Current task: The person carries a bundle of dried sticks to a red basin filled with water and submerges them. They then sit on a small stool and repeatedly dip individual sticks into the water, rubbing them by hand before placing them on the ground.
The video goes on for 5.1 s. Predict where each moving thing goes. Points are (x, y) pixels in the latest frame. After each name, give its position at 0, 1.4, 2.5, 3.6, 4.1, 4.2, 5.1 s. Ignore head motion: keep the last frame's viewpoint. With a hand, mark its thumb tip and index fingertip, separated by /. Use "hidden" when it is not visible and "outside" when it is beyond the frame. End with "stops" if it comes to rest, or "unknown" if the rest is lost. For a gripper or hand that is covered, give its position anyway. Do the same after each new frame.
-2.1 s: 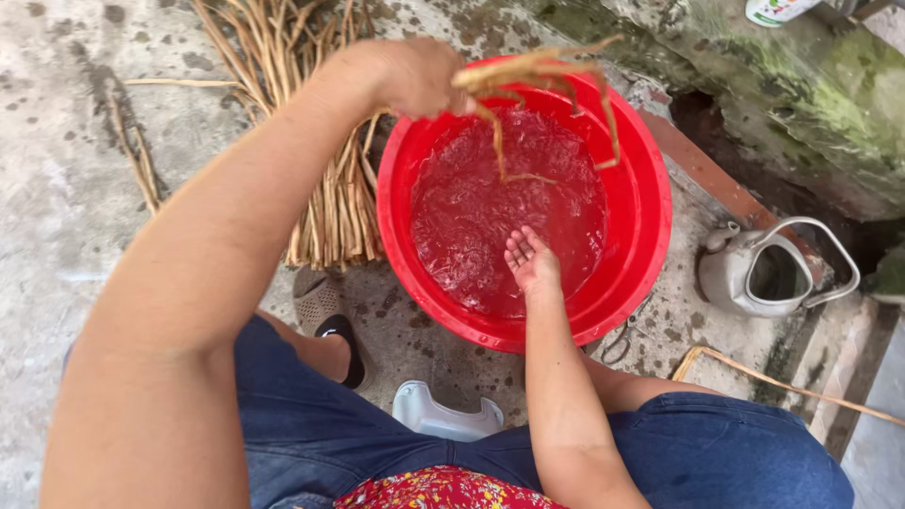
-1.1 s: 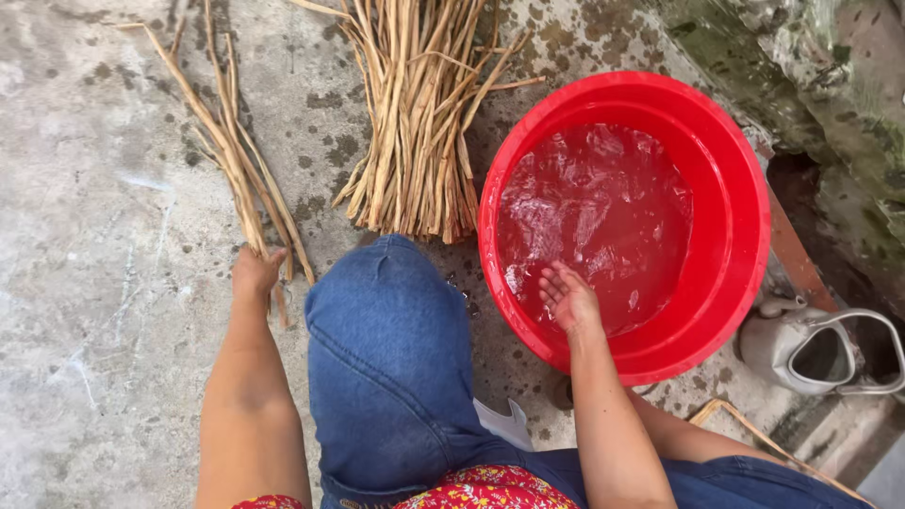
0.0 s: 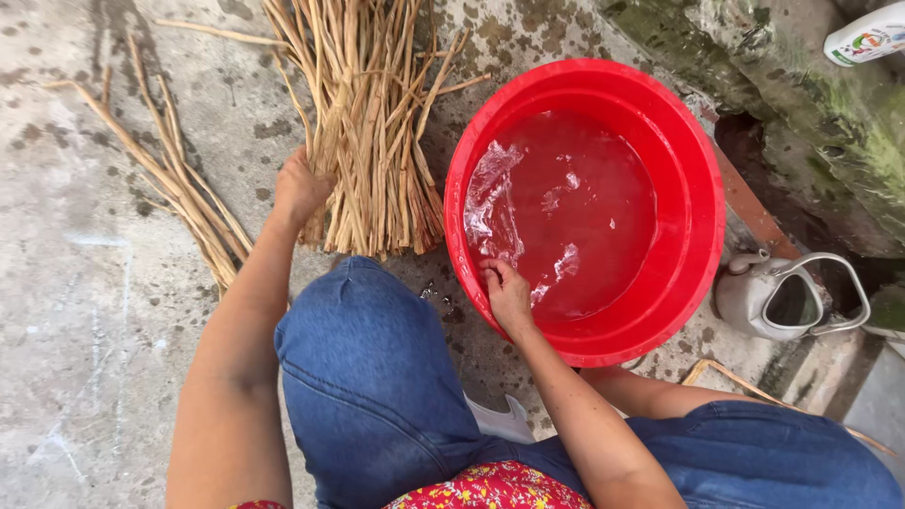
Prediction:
bunch of dried sticks: (334, 106) (596, 156) (603, 267) (582, 278) (570, 226) (582, 169) (565, 282)
left hand: (331, 176)/(314, 151) (517, 220)/(517, 202) (578, 329)/(559, 312) (559, 346)/(539, 322) (486, 256)/(462, 237) (500, 217)/(460, 225) (517, 317)/(502, 308)
right hand: (490, 270)/(483, 265) (569, 275)/(566, 268) (580, 242)/(570, 240) (581, 239)/(577, 239) (652, 260)/(622, 257) (654, 246)/(610, 255) (642, 281)/(624, 273)

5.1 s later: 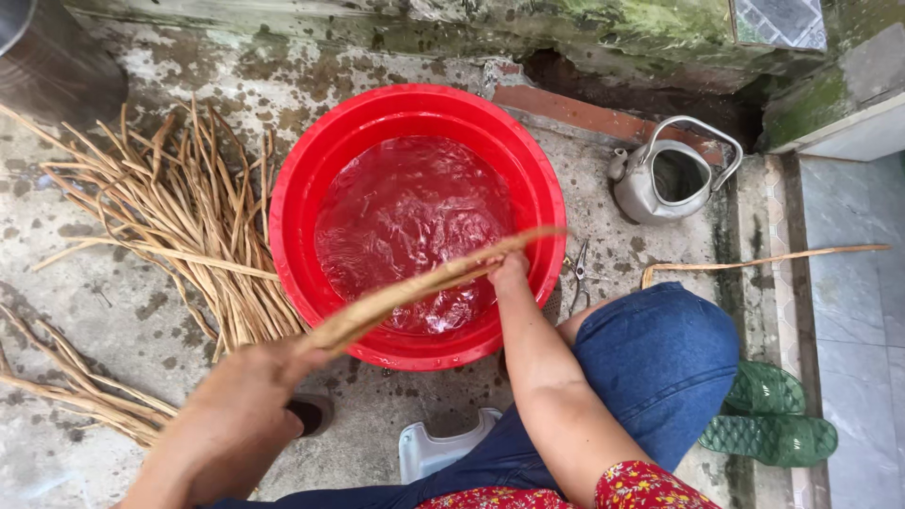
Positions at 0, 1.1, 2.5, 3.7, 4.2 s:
bunch of dried sticks: (417, 287) (412, 293) (426, 200) (398, 260) (430, 243)
left hand: (312, 358)/(318, 354) (333, 362)/(330, 346) (399, 290)/(388, 288) (363, 302)/(363, 305) (427, 309)/(417, 326)
right hand: (521, 238)/(505, 239) (502, 212)/(484, 208) (401, 274)/(411, 261) (512, 203)/(478, 204) (437, 236)/(426, 238)

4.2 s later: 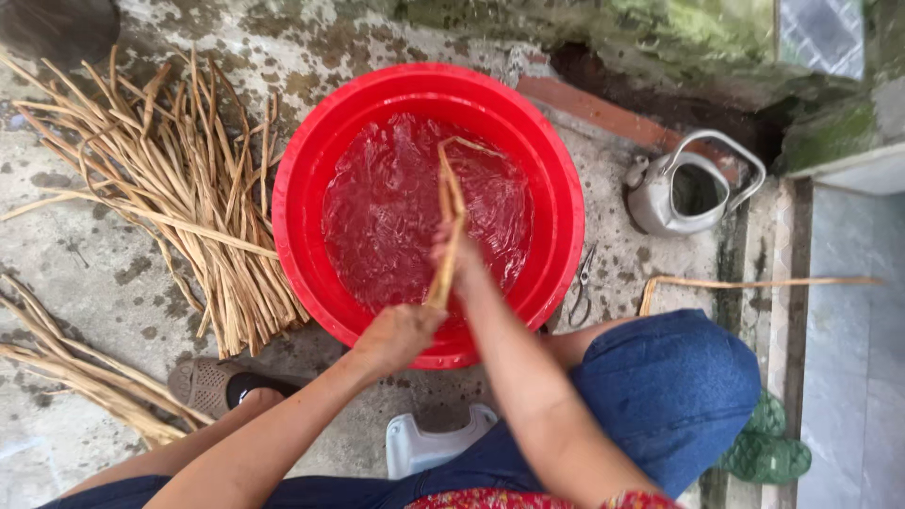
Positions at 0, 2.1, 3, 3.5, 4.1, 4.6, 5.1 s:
bunch of dried sticks: (450, 240) hidden outside outside outside hidden hidden
bunch of dried sticks: hidden hidden hidden hidden (163, 193) (149, 175) (243, 180)
right hand: (448, 229)/(437, 230) (338, 336)/(348, 305) (328, 338)/(339, 309) (327, 338)/(340, 308) (330, 340)/(343, 311) (334, 345)/(350, 318) (354, 313)/(359, 284)

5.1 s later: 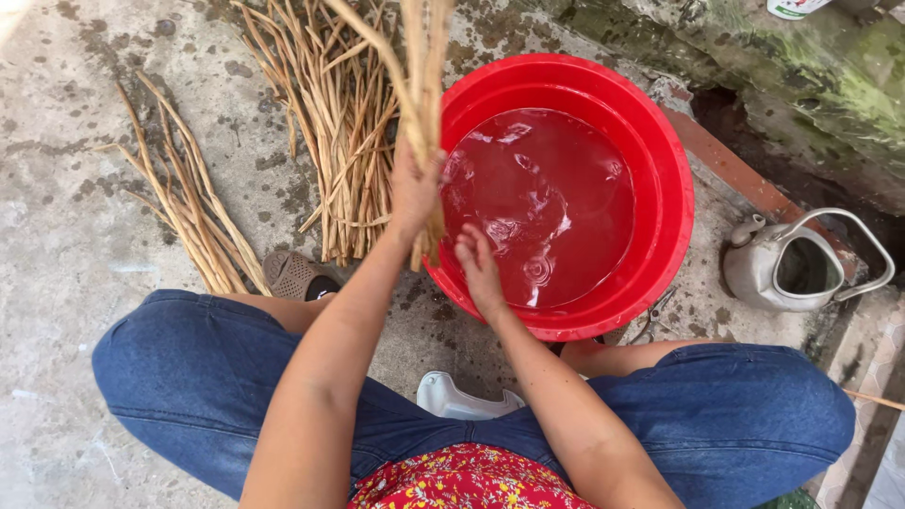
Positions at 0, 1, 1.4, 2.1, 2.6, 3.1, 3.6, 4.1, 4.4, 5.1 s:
bunch of dried sticks: (421, 92) (521, 177) (501, 146) (568, 228) (535, 167) (517, 211) (506, 227) (467, 111) (483, 187) (531, 248)
left hand: (441, 150)/(422, 126) (509, 252)/(491, 248) (473, 238)/(455, 233) (530, 285)/(522, 271) (442, 209)/(463, 174) (495, 286)/(474, 268) (446, 222)/(440, 204) (439, 151)/(416, 168) (480, 252)/(464, 242) (496, 274)/(482, 252)
right hand: (456, 243)/(463, 224) (477, 272)/(483, 254) (557, 253)/(556, 254) (556, 239)/(549, 236) (613, 217)/(575, 224) (515, 215)/(506, 215) (589, 234)/(583, 231) (558, 204)/(537, 205) (480, 203)/(486, 183) (603, 215)/(592, 208)

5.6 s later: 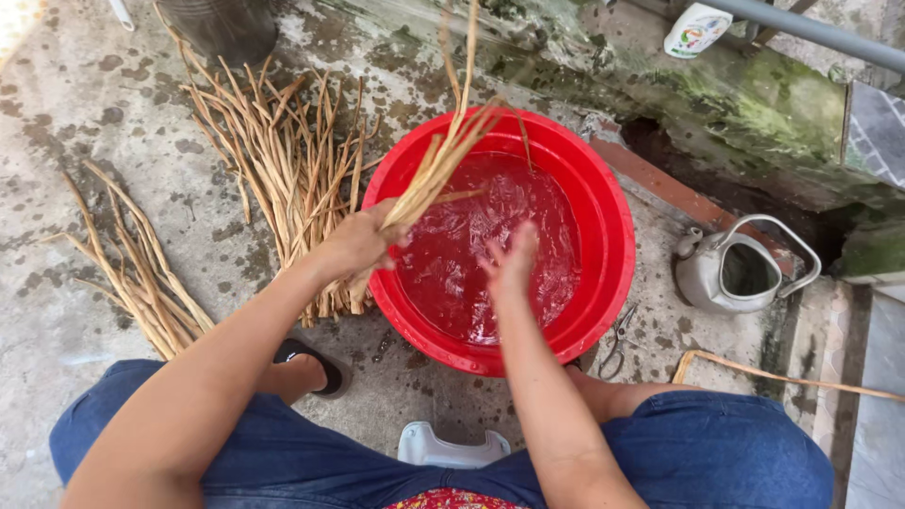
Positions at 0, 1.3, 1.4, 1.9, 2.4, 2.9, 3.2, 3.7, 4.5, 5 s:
bunch of dried sticks: (436, 170) (471, 215) (482, 230) (484, 223) (493, 214) (474, 216) (462, 217) (470, 221) (462, 213) (386, 99)
left hand: (401, 235)/(408, 213) (449, 258)/(450, 266) (456, 273)/(456, 269) (465, 273)/(450, 297) (451, 264)/(446, 256) (430, 283)/(429, 267) (462, 300)/(465, 276) (433, 267)/(426, 255) (444, 257)/(443, 266) (355, 110)/(337, 86)
right hand: (531, 224)/(529, 226) (449, 230)/(445, 223) (468, 227)/(465, 222) (478, 220)/(485, 206) (508, 221)/(497, 218) (443, 238)/(436, 245) (453, 255)/(447, 266) (497, 286)/(491, 289) (423, 280)/(424, 281) (418, 310)/(423, 294)

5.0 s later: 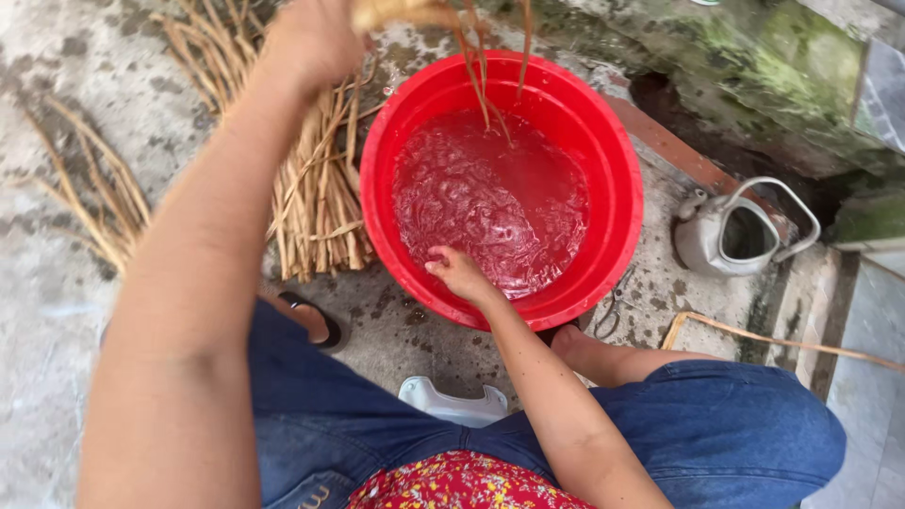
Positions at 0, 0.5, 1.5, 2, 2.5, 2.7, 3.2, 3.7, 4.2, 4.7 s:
bunch of dried sticks: (417, 17) (20, 234) (101, 213) stops
bunch of dried sticks: hidden hidden hidden hidden (281, 122) (256, 93) (251, 114) (275, 146) (252, 118) (330, 54)
left hand: (367, 39)/(347, 10) outside (196, 130)/(180, 92) (345, 209)/(299, 180) (299, 175)/(294, 170) (282, 132)/(279, 134) (293, 177)/(246, 151) (301, 213)/(266, 212) (268, 190)/(256, 192) (368, 89)/(362, 77)
right hand: (426, 265)/(430, 249) (393, 294)/(407, 255) (391, 288)/(402, 254) (396, 289)/(405, 253) (398, 291)/(406, 254) (396, 292)/(406, 254) (397, 291)/(406, 253) (397, 285)/(404, 248) (399, 288)/(407, 249) (436, 239)/(443, 221)

